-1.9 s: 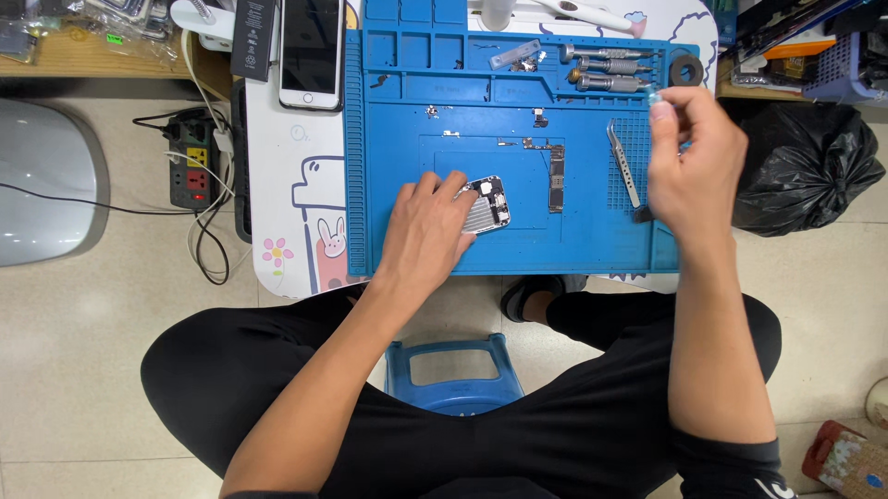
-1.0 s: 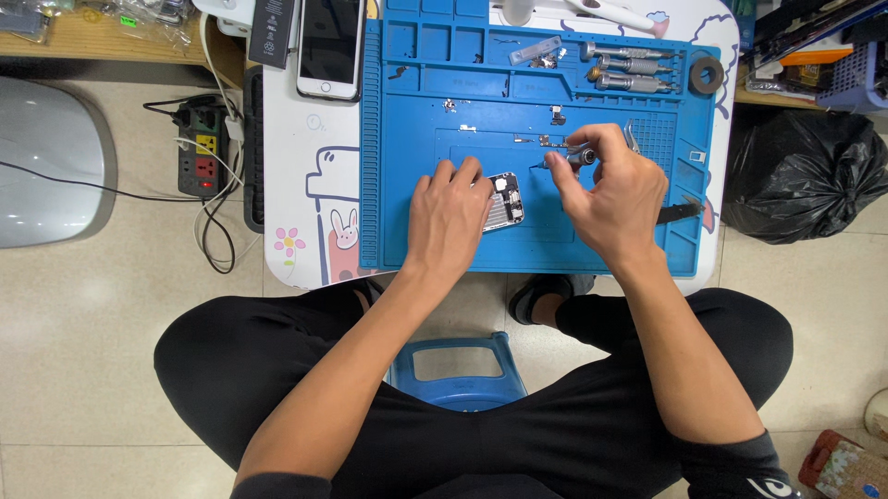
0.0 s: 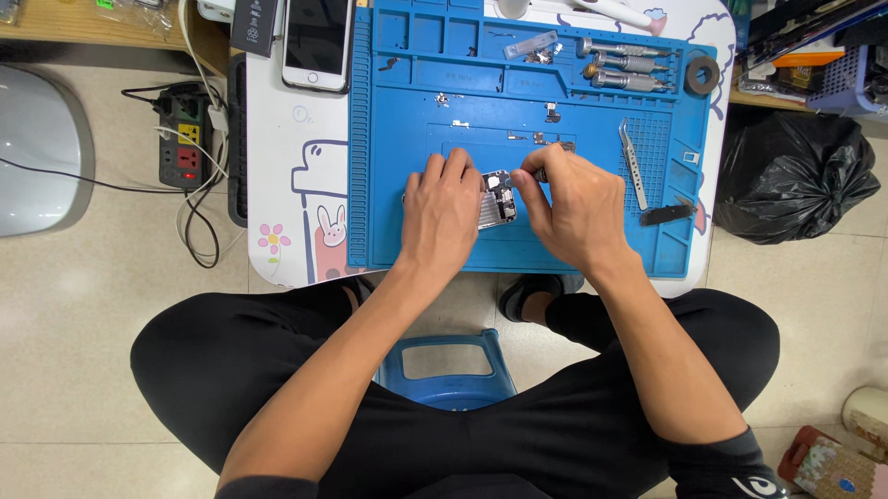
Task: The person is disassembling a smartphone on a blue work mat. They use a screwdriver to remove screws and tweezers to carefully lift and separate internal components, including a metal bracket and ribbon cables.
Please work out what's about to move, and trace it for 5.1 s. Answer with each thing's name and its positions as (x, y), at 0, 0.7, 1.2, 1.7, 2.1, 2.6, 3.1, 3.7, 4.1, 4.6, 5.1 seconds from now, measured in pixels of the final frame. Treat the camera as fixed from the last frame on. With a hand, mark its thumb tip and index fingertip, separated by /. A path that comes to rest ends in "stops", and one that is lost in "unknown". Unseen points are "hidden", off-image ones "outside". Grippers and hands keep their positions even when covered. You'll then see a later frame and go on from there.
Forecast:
light-blue precision screwdriver: (538, 176) (536, 176) (534, 176) (530, 177) (534, 176) (531, 180) (525, 179) (514, 180) (505, 175) (496, 174) (504, 178)
right hand: (518, 167)/(527, 174) (518, 169)/(528, 176) (517, 167)/(527, 176) (516, 170)/(525, 176) (516, 167)/(526, 175) (514, 172)/(522, 177) (507, 169)/(517, 175) (499, 171)/(503, 166) (499, 169)/(497, 165) (499, 174)/(492, 169) (495, 179)/(501, 169)

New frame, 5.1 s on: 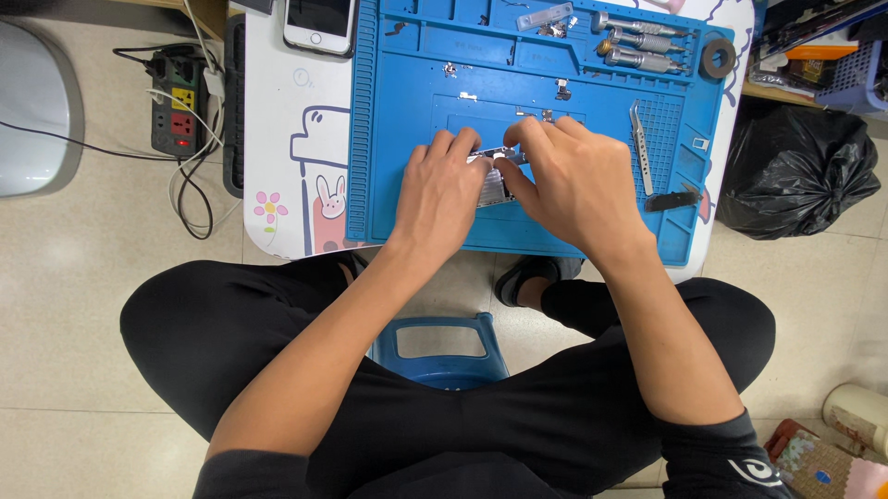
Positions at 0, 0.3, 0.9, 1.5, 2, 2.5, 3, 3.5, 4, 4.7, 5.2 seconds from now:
light-blue precision screwdriver: (515, 154) (516, 160) (514, 159) (518, 158) (532, 154) (598, 178) (619, 238) (613, 228) stops
left hand: (472, 178)/(486, 168) (472, 180)/(485, 170) (472, 181)/(484, 170) (472, 179)/(484, 169) (471, 183)/(484, 169) (490, 183)/(497, 167) (529, 225)/(540, 205) (533, 226)/(546, 198) (537, 225)/(548, 197) (538, 225)/(557, 197) (538, 224)/(557, 197)
right hand: (505, 155)/(512, 144) (508, 166)/(513, 153) (506, 170)/(507, 150) (510, 163)/(509, 148) (519, 160)/(516, 145) (593, 162)/(597, 171) (605, 224)/(615, 227) (604, 217)/(610, 219) (605, 217)/(612, 218) (605, 212)/(609, 215) (608, 210)/(611, 214)

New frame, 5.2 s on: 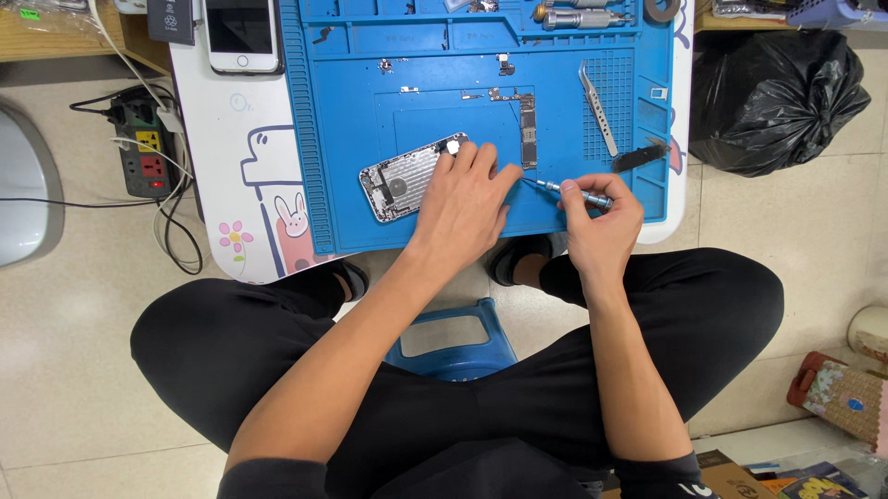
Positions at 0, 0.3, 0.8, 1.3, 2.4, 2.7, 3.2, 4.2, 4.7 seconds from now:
light-blue precision screwdriver: (574, 193) (572, 193) (580, 193) (578, 191) (578, 195) (582, 194) (583, 194) (600, 183) (691, 113)
right hand: (567, 180)/(571, 183) (565, 182)/(570, 185) (575, 183)/(579, 185) (572, 181)/(577, 183) (570, 185)/(575, 187) (570, 184)/(575, 186) (571, 185)/(575, 188) (587, 173)/(593, 171) (675, 101)/(684, 99)

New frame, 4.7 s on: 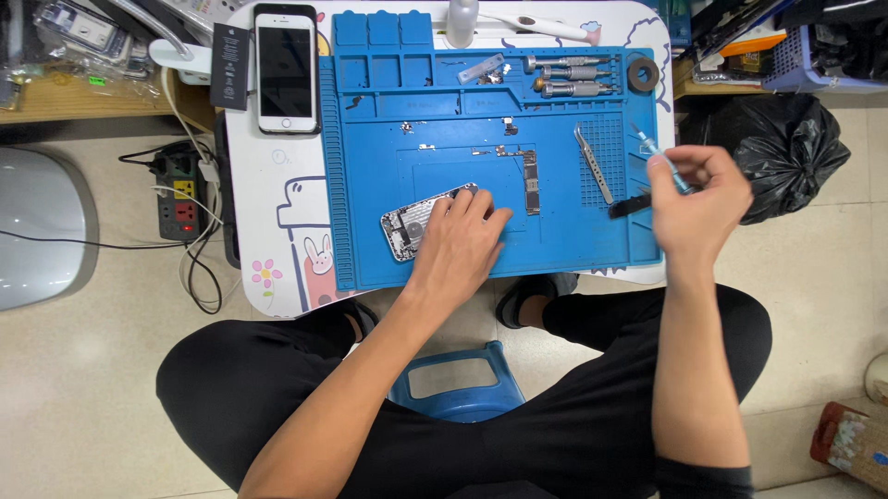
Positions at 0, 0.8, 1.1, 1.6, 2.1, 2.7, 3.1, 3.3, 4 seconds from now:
light-blue precision screwdriver: (665, 165) (650, 118) (642, 123) (632, 127) stops
curved metal tweezers: (594, 166) (594, 166) (594, 166) (586, 155) (587, 138) (498, 186) (497, 192) (497, 193) (489, 197)
left hand: (495, 240)/(502, 215) (446, 208)/(447, 208) (437, 208)/(443, 217) (455, 204)/(448, 209) (425, 208)/(443, 211) (440, 205)/(446, 207) stops
right hand: (658, 155)/(666, 154) (648, 121)/(661, 117) (639, 124)/(654, 119) (578, 168)/(599, 170) (591, 147)/(597, 145) (497, 188)/(498, 185) (494, 193)/(495, 190) stops

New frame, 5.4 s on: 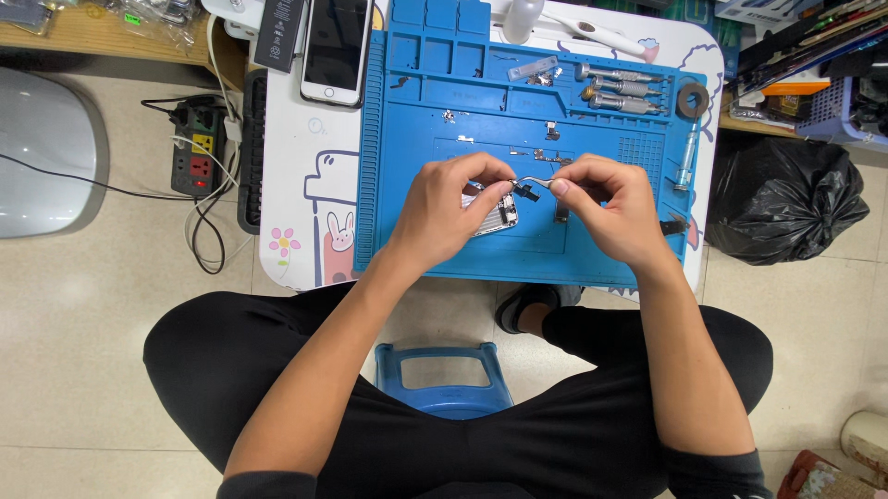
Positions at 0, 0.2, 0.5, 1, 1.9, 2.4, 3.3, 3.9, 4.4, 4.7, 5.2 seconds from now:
curved metal tweezers: (563, 186) (562, 184) (562, 190) (565, 186) (568, 179) (604, 129) (623, 167) (614, 257) (610, 260) (608, 252) (592, 242)
small black phone component with flex cable: (523, 190) (522, 191) (520, 195) (523, 192) (513, 196) (512, 188) (540, 195) (574, 214) (575, 229) (575, 241) (557, 245)
left hand: (508, 185)/(515, 182) (508, 183)/(516, 177) (507, 181)/(515, 178) (512, 184)/(517, 174) (505, 186)/(508, 177) (500, 181)/(508, 168) (527, 199)/(534, 186) (564, 222)/(570, 205) (570, 228)/(572, 210) (557, 236)/(567, 219) (525, 241)/(534, 228)
right hand: (550, 182)/(543, 191) (554, 180)/(545, 191) (553, 186)/(540, 193) (555, 183)/(542, 188) (555, 174)/(552, 178) (596, 122)/(594, 123) (623, 157)/(615, 157) (592, 224)/(591, 221) (581, 248)/(590, 213) (579, 261)/(586, 228) (566, 261)/(568, 231)

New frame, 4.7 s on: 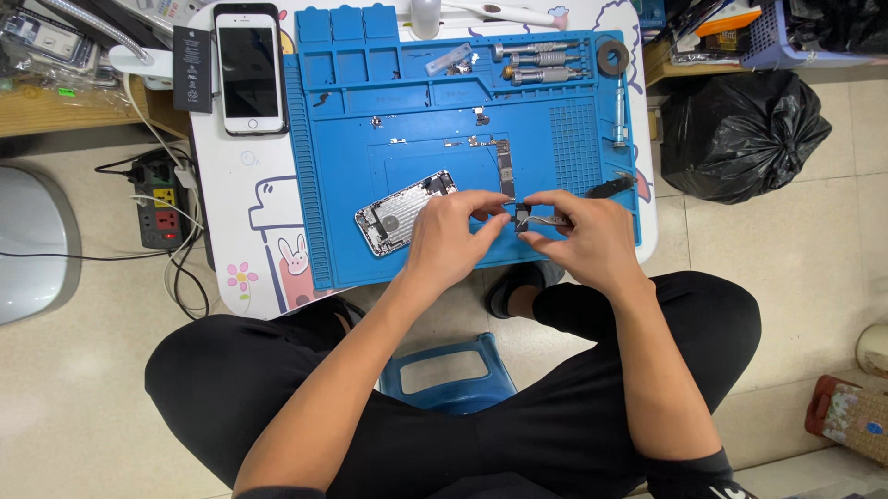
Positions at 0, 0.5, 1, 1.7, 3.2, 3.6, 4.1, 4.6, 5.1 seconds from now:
curved metal tweezers: (555, 222) (541, 215) (537, 214) (532, 212) (531, 213) (556, 194) (602, 198) (586, 210) (571, 220)
left hand: (500, 216)/(507, 198) (476, 227)/(481, 213) (477, 230)/(479, 216) (479, 230)/(480, 216) (477, 231)/(477, 223) (478, 233)/(479, 224) (512, 273)/(511, 255) (514, 278)/(511, 232) (513, 279)/(509, 231)
right hand: (530, 236)/(529, 203) (520, 238)/(517, 208) (517, 239)/(514, 206) (518, 234)/(511, 205) (519, 232)/(512, 207) (550, 197)/(549, 175) (581, 198)/(600, 173) (571, 200)/(575, 204) (545, 208)/(539, 218)

